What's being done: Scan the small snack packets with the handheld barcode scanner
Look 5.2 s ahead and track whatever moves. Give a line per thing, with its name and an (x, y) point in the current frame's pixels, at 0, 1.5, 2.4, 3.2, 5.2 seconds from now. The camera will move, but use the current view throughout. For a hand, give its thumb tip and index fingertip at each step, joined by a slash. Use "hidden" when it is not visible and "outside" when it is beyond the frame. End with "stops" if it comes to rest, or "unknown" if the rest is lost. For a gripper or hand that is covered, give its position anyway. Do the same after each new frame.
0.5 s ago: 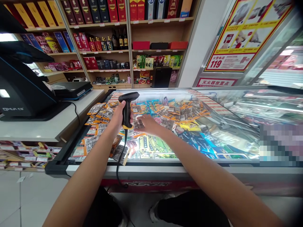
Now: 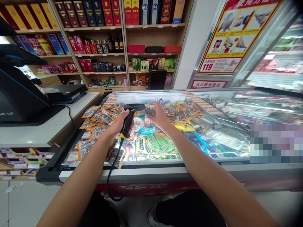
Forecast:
black and yellow barcode scanner: (129, 119) (112, 107) (133, 124) (127, 115) (136, 126)
orange-edged snack packet: hidden (122, 137) (160, 116) hidden hidden
left hand: (131, 109)/(132, 122) (107, 96)/(118, 106) (134, 113)/(138, 128) (126, 105)/(131, 119) (141, 119)/(139, 128)
right hand: (146, 115)/(148, 104) (115, 142)/(118, 138) (166, 95)/(147, 105) unknown

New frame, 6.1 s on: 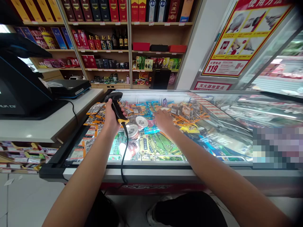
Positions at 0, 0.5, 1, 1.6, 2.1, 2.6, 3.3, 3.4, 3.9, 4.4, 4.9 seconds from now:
black and yellow barcode scanner: (117, 108) (118, 107) (127, 111) (139, 118) (137, 117) (133, 115) (114, 106) (114, 105) (137, 118) (141, 123) (124, 110)
orange-edged snack packet: hidden hidden hidden hidden hidden hidden (130, 110) (129, 110) (154, 103) (156, 104) hidden
left hand: (110, 96)/(118, 105) (111, 98)/(119, 106) (123, 101)/(130, 110) (139, 108)/(142, 120) (138, 106)/(141, 120) (131, 102)/(137, 114) (105, 95)/(116, 105) (106, 95)/(116, 105) (141, 109)/(138, 119) (147, 117)/(142, 124) (122, 101)/(126, 109)
right hand: (158, 119)/(153, 116) (149, 110)/(150, 108) unknown

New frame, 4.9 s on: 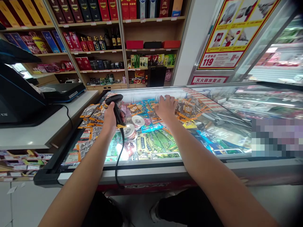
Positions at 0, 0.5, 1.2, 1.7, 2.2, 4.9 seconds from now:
black and yellow barcode scanner: (117, 110) (118, 111) (130, 117) (130, 118) (124, 113) hidden
orange-edged snack packet: hidden (135, 112) (149, 108) (149, 107) (164, 108) hidden
heap of orange-edged snack packets: (94, 123) (94, 123) (94, 123) (94, 123) (94, 123) (117, 138)
left hand: (115, 101)/(120, 109) (114, 100)/(119, 109) (131, 107)/(133, 117) (133, 109)/(135, 118) (122, 102)/(128, 113) unknown
right hand: (156, 105)/(158, 99) (136, 117)/(135, 113) (151, 98)/(151, 101) (151, 98)/(151, 101) (166, 100)/(168, 95) (107, 129)/(109, 122)

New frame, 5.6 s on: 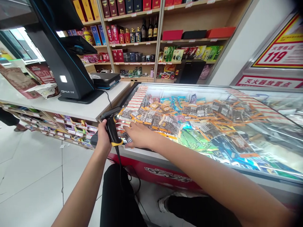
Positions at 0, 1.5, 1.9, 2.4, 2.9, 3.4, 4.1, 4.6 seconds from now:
black and yellow barcode scanner: (112, 126) (177, 110) (173, 108) (154, 96) (156, 99) (173, 116) (173, 114) (160, 101)
orange-edged snack packet: hidden (196, 101) (208, 99) hidden hidden hidden hidden hidden
orange-edged snack packet: hidden hidden hidden (178, 125) (173, 121) (200, 102) (204, 105) (202, 110)
heap of orange-edged snack packets: (147, 123) (162, 120) stops
left hand: (107, 119)/(116, 120) (179, 102)/(179, 115) (176, 98)/(178, 108) (151, 86)/(158, 94) (156, 87)/(162, 96) (178, 108)/(174, 123) (177, 104)/(175, 119) (161, 88)/(164, 101)
right hand: (126, 147)/(125, 130) (200, 92)/(197, 94) (212, 89)/(212, 88) (236, 99)/(239, 99) (170, 128)/(170, 121) (198, 93)/(200, 99) (200, 96)/(204, 101) (196, 116)/(193, 111)

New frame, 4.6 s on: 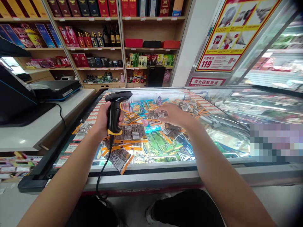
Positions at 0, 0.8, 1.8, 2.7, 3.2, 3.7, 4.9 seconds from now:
black and yellow barcode scanner: (115, 112) (125, 123) (125, 124) (119, 117) (117, 115) (126, 123) (131, 130)
orange-edged snack packet: hidden hidden hidden hidden (137, 122) (152, 109) (155, 106)
left hand: (112, 98)/(119, 111) (127, 112)/(132, 124) (127, 112)/(131, 125) (120, 106)/(124, 116) (118, 104)/(122, 114) (129, 114)/(130, 126) (137, 122)/(133, 133)
right hand: (157, 120)/(155, 115) (143, 121)/(144, 110) (146, 119)/(147, 107) (166, 102)/(170, 95) (141, 116)/(139, 116) (152, 101)/(153, 106) (156, 98)/(156, 103)

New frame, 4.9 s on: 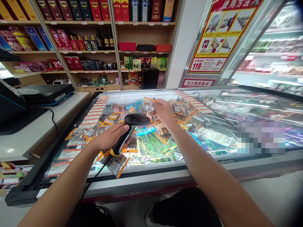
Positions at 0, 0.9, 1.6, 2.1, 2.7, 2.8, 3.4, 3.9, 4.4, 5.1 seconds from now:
black and yellow barcode scanner: (126, 132) (120, 127) (112, 117) (118, 125) (123, 131) (121, 129) (112, 118) (116, 123) (124, 132) (119, 125)
orange-edged snack packet: hidden hidden (130, 125) (137, 117) (148, 106) (149, 106) hidden hidden hidden hidden
orange-edged snack packet: hidden hidden (133, 146) (133, 146) (133, 146) (133, 146) (133, 146) (136, 139) (155, 110) (167, 117)
left hand: (131, 125)/(128, 135) (123, 118)/(124, 133) (111, 107)/(117, 120) (120, 114)/(123, 129) (125, 120)/(126, 137) (124, 119)/(126, 133) (110, 107)/(118, 117) (117, 111)/(120, 125) (128, 124)/(126, 135) (119, 117)/(124, 126)
right hand: (150, 100)/(150, 105) (169, 100)/(171, 96) (125, 128)/(127, 119) unknown

